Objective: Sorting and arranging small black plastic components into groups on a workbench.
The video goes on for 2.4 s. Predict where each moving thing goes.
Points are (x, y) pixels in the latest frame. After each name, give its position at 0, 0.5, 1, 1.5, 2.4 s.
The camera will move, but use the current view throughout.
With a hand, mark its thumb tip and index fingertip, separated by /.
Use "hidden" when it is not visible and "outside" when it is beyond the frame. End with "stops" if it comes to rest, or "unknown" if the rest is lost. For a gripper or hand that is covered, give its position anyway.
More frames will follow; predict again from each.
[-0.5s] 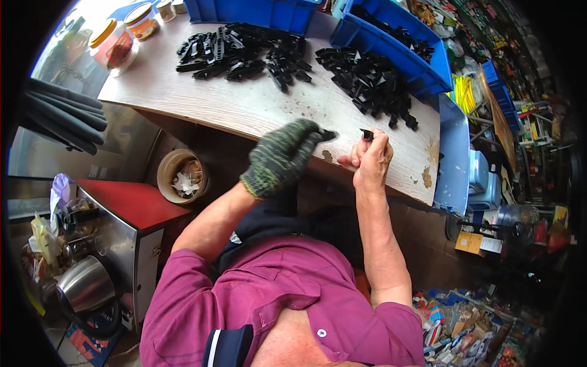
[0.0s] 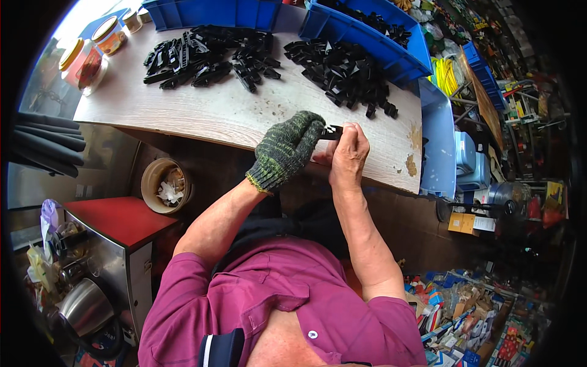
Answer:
black plastic component: (326, 133) (344, 134) hidden hidden hidden
small black plastic clip: (337, 132) (350, 135) hidden hidden hidden
small black plastic clip: (371, 111) (371, 111) (371, 112) (359, 119) (342, 130)
left hand: (319, 129)/(320, 121) (333, 130)/(331, 115) (337, 142)/(338, 126) (338, 124)/(343, 104) (288, 97)/(280, 86)
right hand: (350, 123)/(338, 134) (360, 125)/(350, 135) (378, 107)/(380, 115) (365, 117)/(362, 127) (349, 119)/(343, 133)

